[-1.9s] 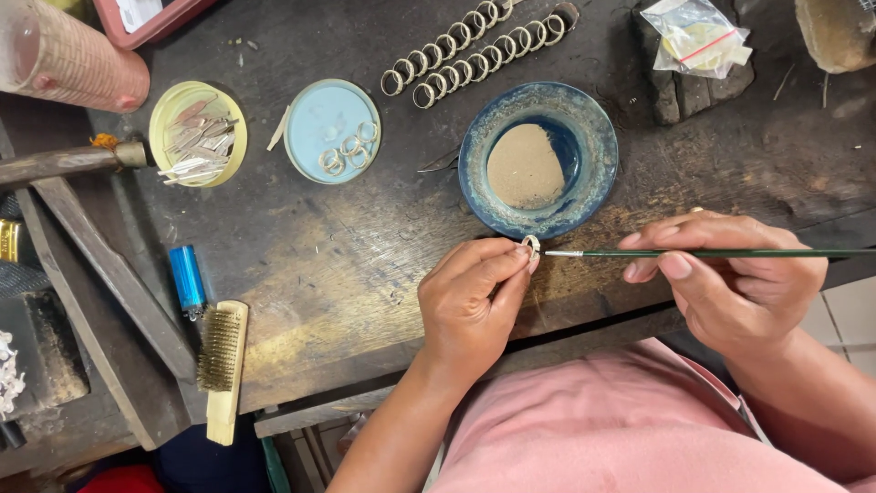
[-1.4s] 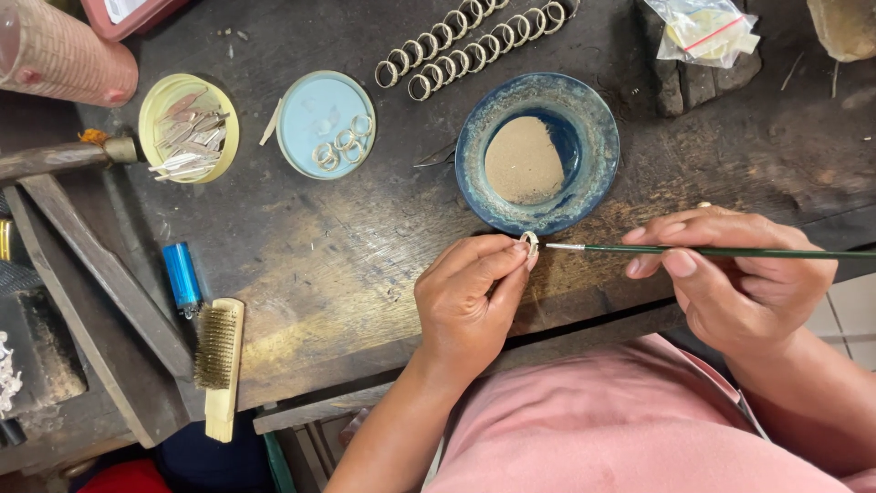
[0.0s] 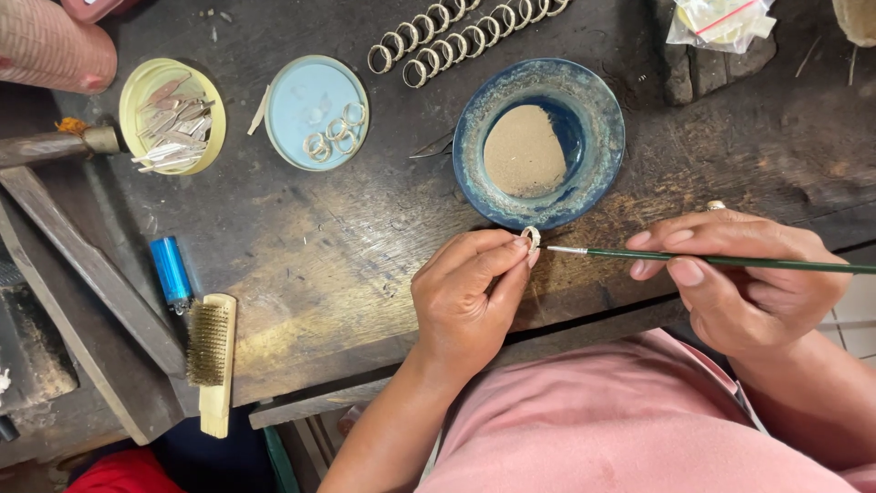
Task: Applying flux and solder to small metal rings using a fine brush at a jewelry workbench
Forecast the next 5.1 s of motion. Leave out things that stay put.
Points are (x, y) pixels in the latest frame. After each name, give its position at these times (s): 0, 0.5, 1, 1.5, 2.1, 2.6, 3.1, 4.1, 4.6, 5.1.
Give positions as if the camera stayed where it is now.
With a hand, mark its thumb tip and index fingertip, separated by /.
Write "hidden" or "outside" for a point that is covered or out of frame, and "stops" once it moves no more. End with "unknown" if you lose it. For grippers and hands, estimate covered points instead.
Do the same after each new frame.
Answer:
small silver ring: (531, 237) (531, 237) (527, 239) (515, 241) (504, 216) (508, 219) (510, 217) (531, 273) (534, 276) (531, 268)
fine green-handled paintbrush: (714, 260) (709, 254) (750, 209) outside (697, 32) (686, 45) (698, 31) (726, 242) (772, 113) (767, 104)
left hand: (533, 246)/(530, 244) (532, 246)/(530, 245) (526, 247)/(523, 245) (514, 247)/(510, 242) (504, 223)/(495, 213) (506, 223)/(497, 214) (505, 226)/(502, 214) (517, 269)/(520, 277) stops
right hand: (672, 256)/(659, 255) (674, 252)/(660, 246) (738, 208)/(727, 200) (745, 196)/(750, 214) (682, 25)/(663, 47) (663, 38)/(651, 50) (680, 17)/(668, 44) (690, 240)/(685, 236) (694, 107)/(687, 120) (702, 99)/(697, 111)

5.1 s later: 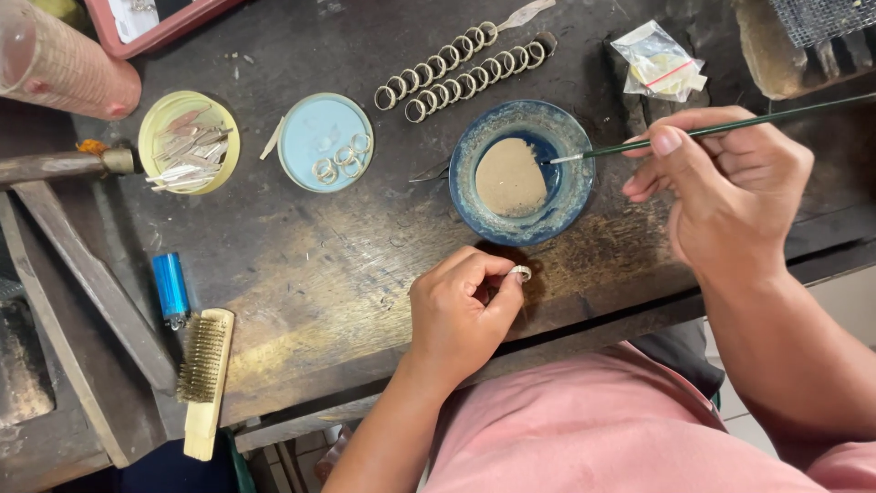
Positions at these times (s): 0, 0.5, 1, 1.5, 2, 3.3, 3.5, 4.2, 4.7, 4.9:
small silver ring: (520, 273) (524, 268) (524, 266) (524, 267) (524, 266) (526, 265) (525, 264) (504, 275) (462, 192) (455, 190)
fine green-handled paintbrush: (705, 131) (665, 258) (658, 257) (656, 261) (657, 262) (659, 265) (657, 266) (685, 237) (689, 191) (682, 181)
left hand: (512, 272)/(512, 277) (512, 267)/(510, 277) (509, 266)/(508, 279) (511, 265)/(508, 279) (510, 265)/(509, 279) (513, 263)/(510, 277) (513, 263)/(510, 276) (498, 271)/(497, 258) (460, 192)/(464, 176) (452, 189)/(455, 173)
right hand: (655, 128)/(652, 138) (640, 258)/(636, 252) (632, 255)/(625, 255) (633, 256)/(626, 259) (633, 256)/(626, 266) (638, 259)/(633, 258) (637, 261)/(631, 259) (665, 239)/(654, 232) (629, 193)/(629, 193) (695, 214)/(676, 181)

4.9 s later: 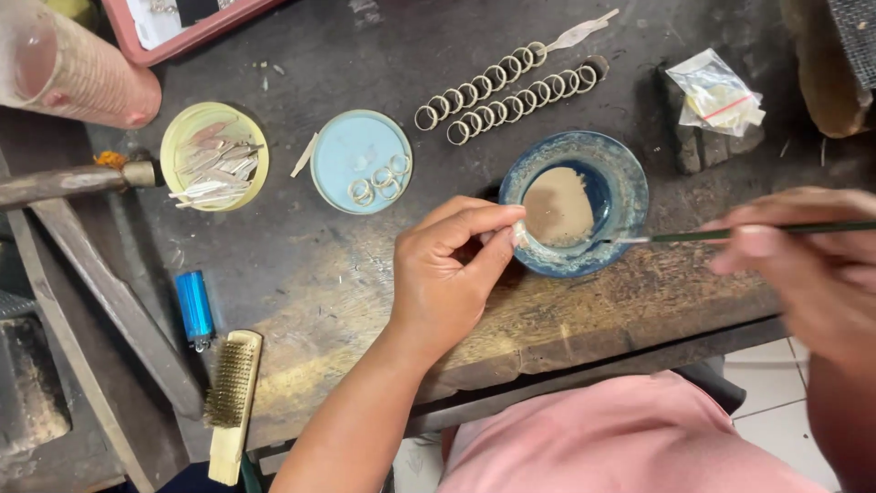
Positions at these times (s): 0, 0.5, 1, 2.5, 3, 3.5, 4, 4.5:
small silver ring: (519, 231) (514, 222) (523, 221) (550, 277) (563, 335) (567, 335) stops
fine green-handled paintbrush: (760, 231) (750, 155) (712, 118) (786, 172) (740, 287) (723, 302) (719, 307) (720, 312)
left hand: (514, 229)/(522, 215) (510, 219)/(516, 205) (524, 218)/(527, 202) (550, 275)/(555, 268) (566, 331)/(567, 324) (570, 333)/(570, 321) stops
right hand: (773, 267)/(753, 232) (756, 144)/(723, 164) (701, 104)/(688, 117) (793, 159)/(770, 169) (725, 289)/(709, 290) (706, 312)/(685, 293) (704, 316)/(682, 294) (711, 324)/(686, 299)

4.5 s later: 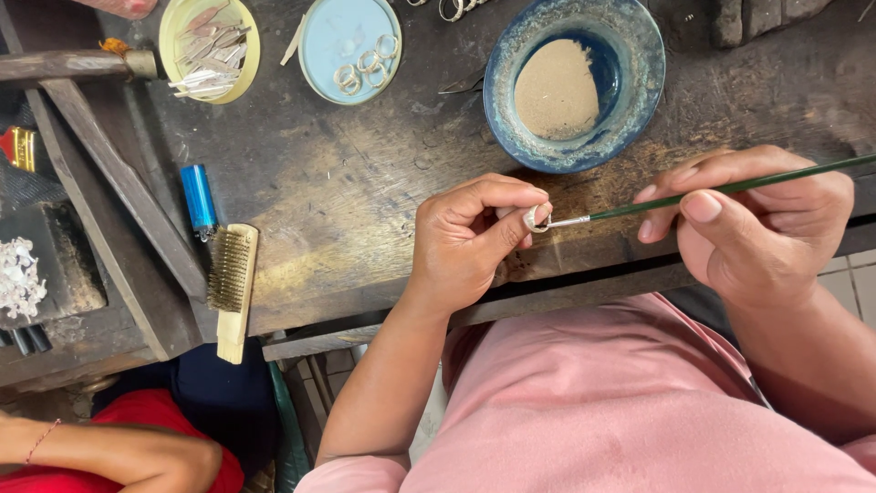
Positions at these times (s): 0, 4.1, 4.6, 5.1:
small silver ring: (538, 219) (457, 55) (463, 61) (481, 51)
fine green-handled paintbrush: (712, 190) hidden hidden (799, 111)
left hand: (543, 216)/(543, 206) (452, 57)/(442, 38) (457, 63)/(449, 44) (469, 52)/(475, 37)

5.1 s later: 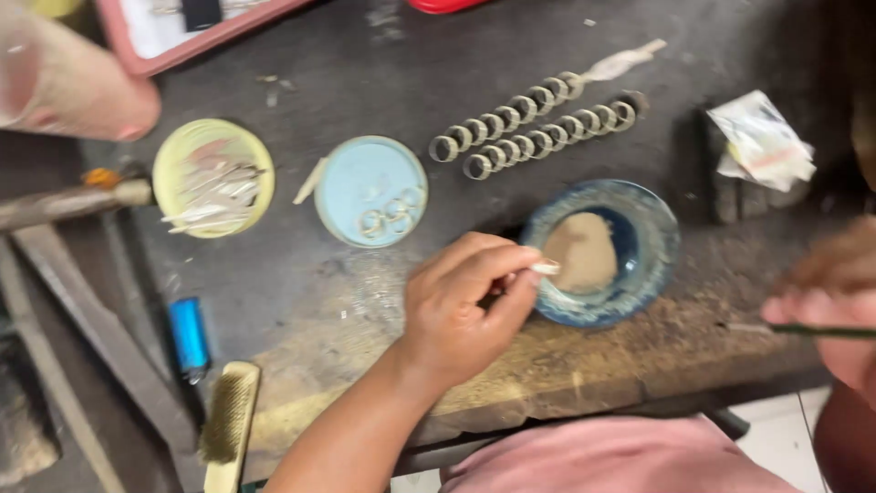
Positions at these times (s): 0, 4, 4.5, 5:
small silver ring: (545, 267) (567, 253) (557, 247) (564, 240)
fine green-handled paintbrush: (819, 330) (790, 308) (802, 180) (753, 143)
left hand: (531, 264)/(539, 256) (554, 251)/(560, 250) (543, 251)/(551, 248) (556, 246)/(556, 235)
right hand: outside/(797, 296) (751, 306)/(736, 298) (764, 186)/(744, 200) (701, 145)/(706, 149)

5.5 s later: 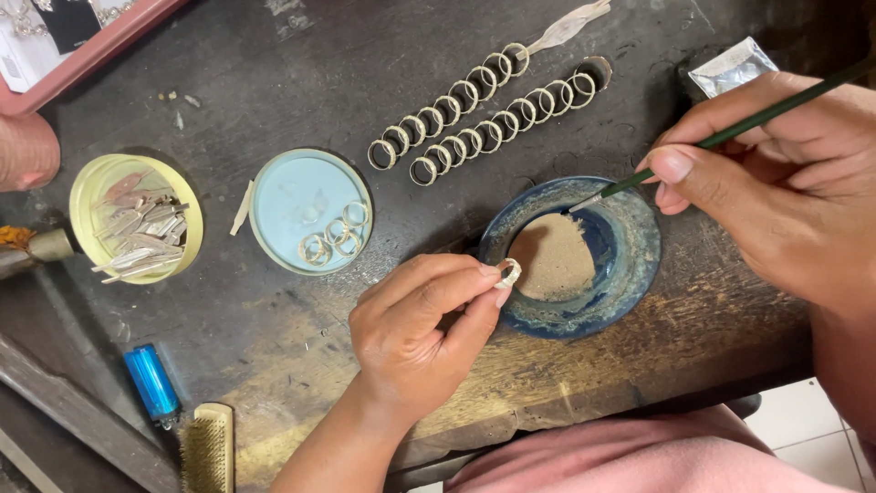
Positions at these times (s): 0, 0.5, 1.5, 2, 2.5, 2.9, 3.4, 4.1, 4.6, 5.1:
small silver ring: (508, 274) (506, 279) (508, 280) (514, 281) (516, 279) (519, 286) (522, 288) stops
fine green-handled paintbrush: (720, 138) (720, 172) (707, 301) (751, 183) (747, 146) (748, 229) (719, 296) (752, 148) (746, 164) (737, 337)
left hand: (504, 277)/(497, 275) (500, 284)/(495, 282) (512, 292)/(505, 289) (510, 288)/(509, 284) (508, 283)/(509, 280) (505, 288)/(511, 284) (510, 290)/(514, 282) (530, 304)/(520, 307) stops
right hand: (654, 146)/(662, 147) (678, 162)/(676, 205) (660, 298)/(667, 278) (680, 192)/(685, 183) (654, 151)/(676, 165) (701, 226)/(690, 232) (654, 291)/(664, 275) (663, 151)/(681, 167) (675, 167)/(688, 172) (648, 330)/(653, 305)

